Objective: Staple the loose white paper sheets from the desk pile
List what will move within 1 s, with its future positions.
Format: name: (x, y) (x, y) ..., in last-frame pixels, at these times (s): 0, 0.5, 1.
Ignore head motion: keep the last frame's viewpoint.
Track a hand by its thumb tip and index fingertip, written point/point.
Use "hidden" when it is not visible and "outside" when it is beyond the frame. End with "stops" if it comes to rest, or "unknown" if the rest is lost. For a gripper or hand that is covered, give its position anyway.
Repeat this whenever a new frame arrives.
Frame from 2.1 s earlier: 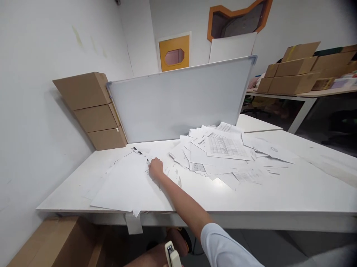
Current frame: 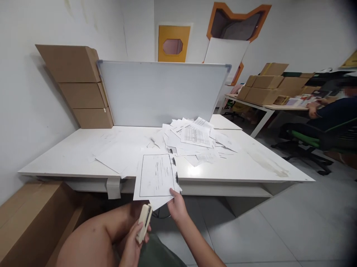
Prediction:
white sheets with black printed border: (156, 177) (147, 182) (146, 180)
right hand: (170, 188)/(168, 182) (159, 197)/(158, 196) (158, 196)/(157, 193)

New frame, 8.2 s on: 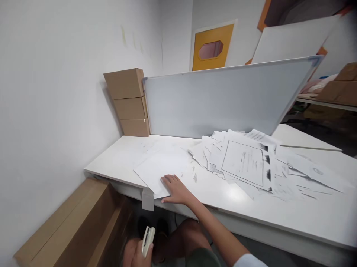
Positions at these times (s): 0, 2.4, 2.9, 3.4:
cream stapler: (148, 241) hidden hidden (196, 238)
white sheets with faint text: (160, 171) (208, 204) (203, 191) (205, 198)
right hand: (161, 202)/(161, 177) (218, 225)/(219, 241) (227, 207)/(222, 219) (220, 225)/(215, 216)

